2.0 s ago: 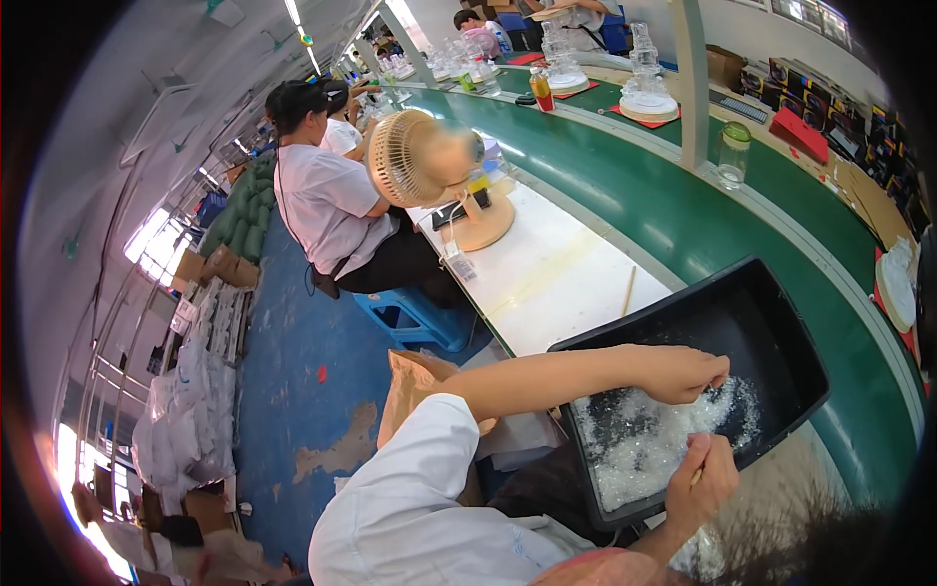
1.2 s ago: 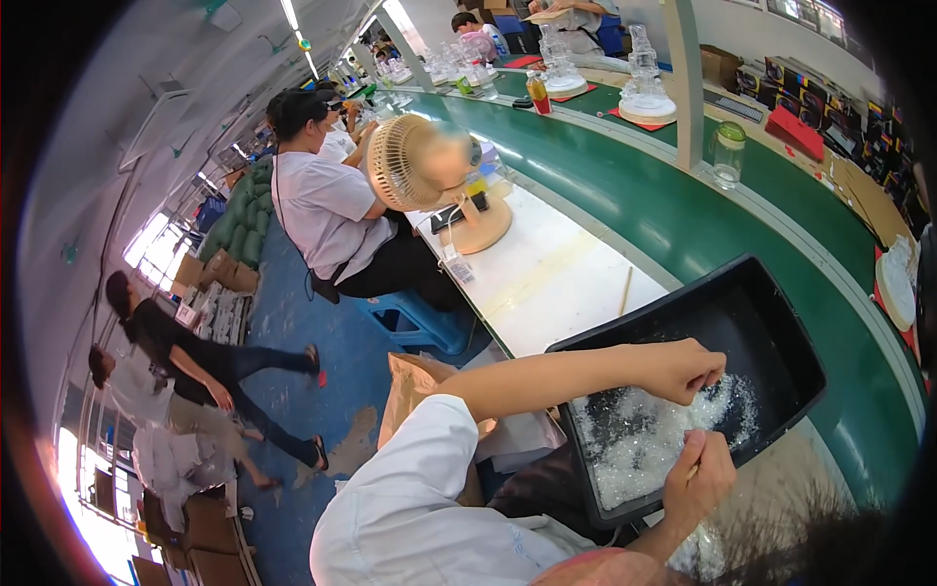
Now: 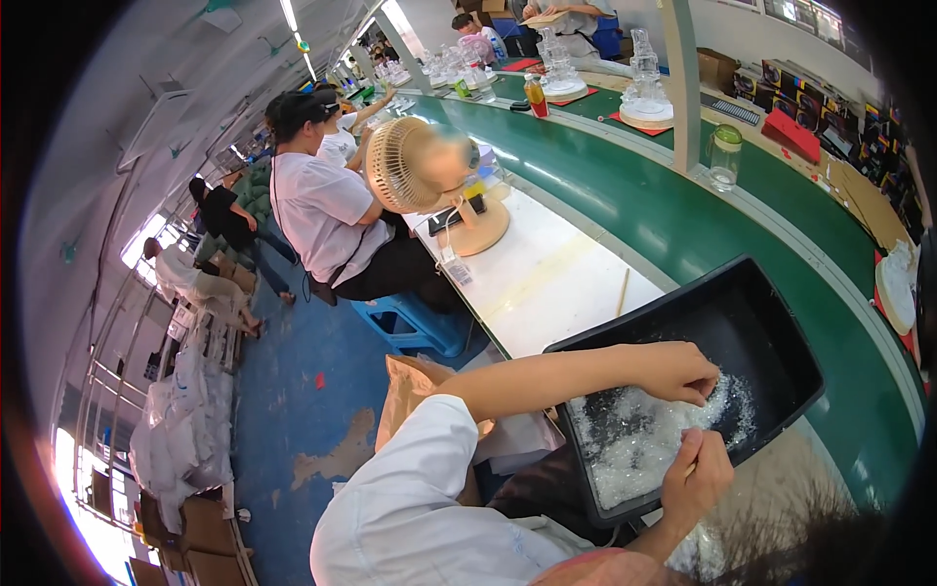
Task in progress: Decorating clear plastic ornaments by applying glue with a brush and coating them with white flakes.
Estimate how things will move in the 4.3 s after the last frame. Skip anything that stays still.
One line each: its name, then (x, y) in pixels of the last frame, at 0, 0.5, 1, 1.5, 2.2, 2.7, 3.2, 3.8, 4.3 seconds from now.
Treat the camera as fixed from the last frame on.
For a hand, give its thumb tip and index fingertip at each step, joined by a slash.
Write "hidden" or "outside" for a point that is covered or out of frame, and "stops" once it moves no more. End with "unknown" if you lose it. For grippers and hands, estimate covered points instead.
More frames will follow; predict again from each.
left hand: (700, 403)/(696, 395) (697, 404)/(696, 393) (709, 393)/(707, 380) (707, 385)/(711, 379) (709, 384)/(712, 382) (706, 384)/(707, 382) (709, 383)/(711, 378) stops

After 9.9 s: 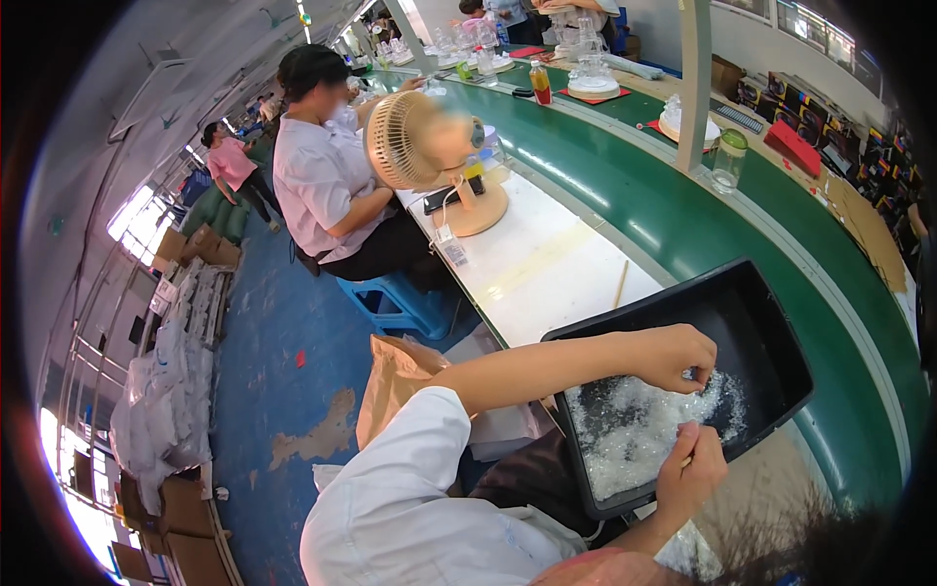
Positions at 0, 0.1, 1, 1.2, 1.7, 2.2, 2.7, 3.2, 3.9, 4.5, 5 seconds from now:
left hand: (693, 394)/(692, 385) (693, 391)/(693, 384) (692, 383)/(705, 370) (691, 383)/(705, 371) (689, 380)/(692, 371) (694, 374)/(695, 370) (695, 384)/(693, 381) (693, 385)/(696, 379) (690, 369)/(701, 376) (690, 378)/(697, 374) (687, 381)/(694, 375)

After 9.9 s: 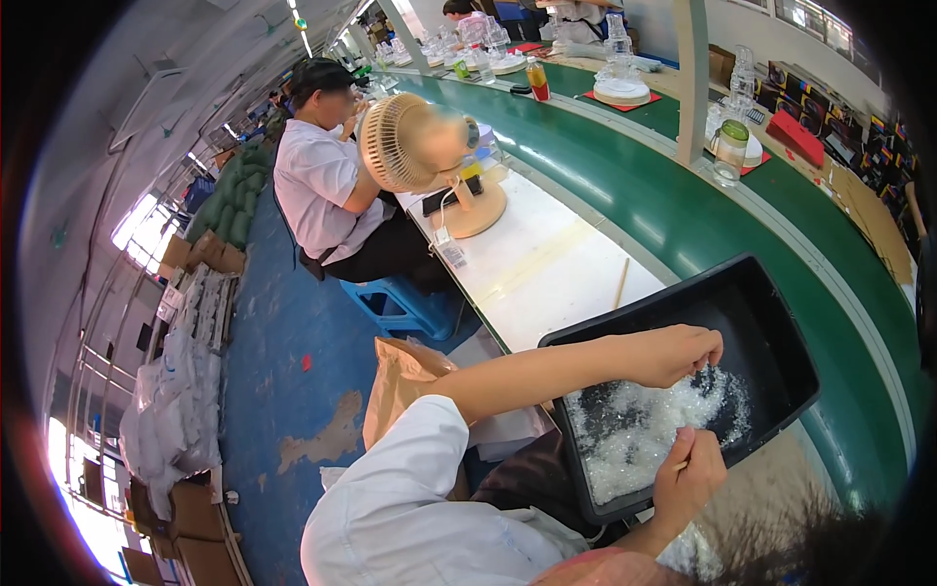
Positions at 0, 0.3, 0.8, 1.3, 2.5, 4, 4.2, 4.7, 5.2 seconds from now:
thin yellow wooden brush with white tip: (682, 466) (682, 467) (683, 463) (682, 463) (701, 493) (714, 471) (731, 452) (690, 439) (671, 431)
left hand: (690, 368)/(706, 363) (692, 376)/(706, 367) (684, 372)/(703, 372) (682, 372)/(703, 370) (686, 372)/(706, 368) (649, 399)/(685, 375) (648, 398)/(678, 376) (662, 394)/(671, 378) (664, 378)/(669, 366)
right hand: (689, 429)/(684, 438) (688, 430)/(684, 440) (688, 429)/(684, 440) (686, 429)/(682, 439) (714, 483)/(703, 448) (716, 457)/(726, 455) (713, 453)/(733, 443) (688, 455)/(695, 453) (666, 453)/(667, 445)

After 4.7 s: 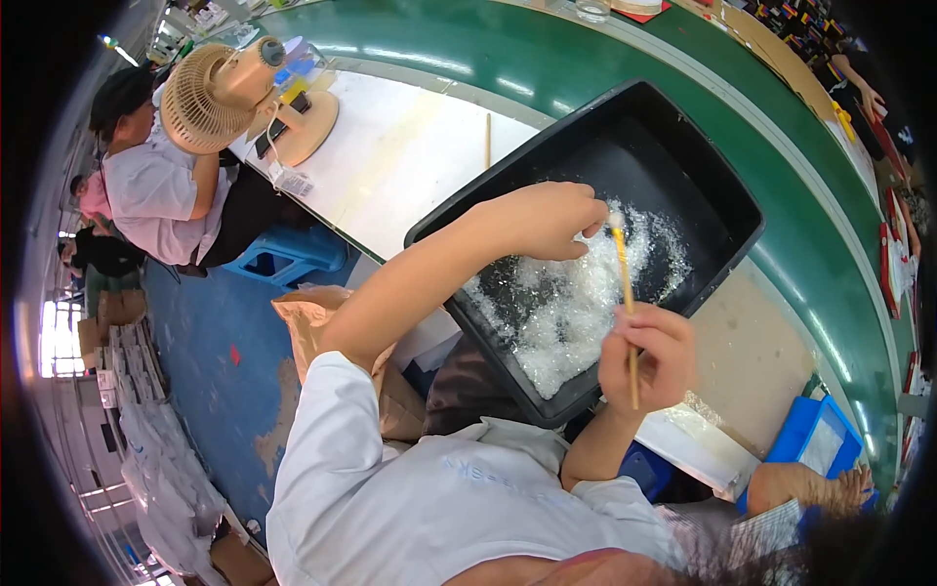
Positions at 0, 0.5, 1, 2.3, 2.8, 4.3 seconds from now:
thin yellow wooden brush with white tip: (627, 305) (599, 301) (593, 304) (610, 292) (594, 283) (602, 285)
left hand: (577, 254)/(582, 233) (573, 235)/(575, 220) (566, 236)/(569, 220) (571, 237)/(556, 226) (577, 242)/(619, 195) (604, 203)/(617, 212)
right hand: (629, 323)/(639, 322) (602, 328)/(600, 320) (589, 327)/(591, 319) (603, 318)/(598, 307) (610, 309)/(603, 300) (594, 335)/(591, 335)

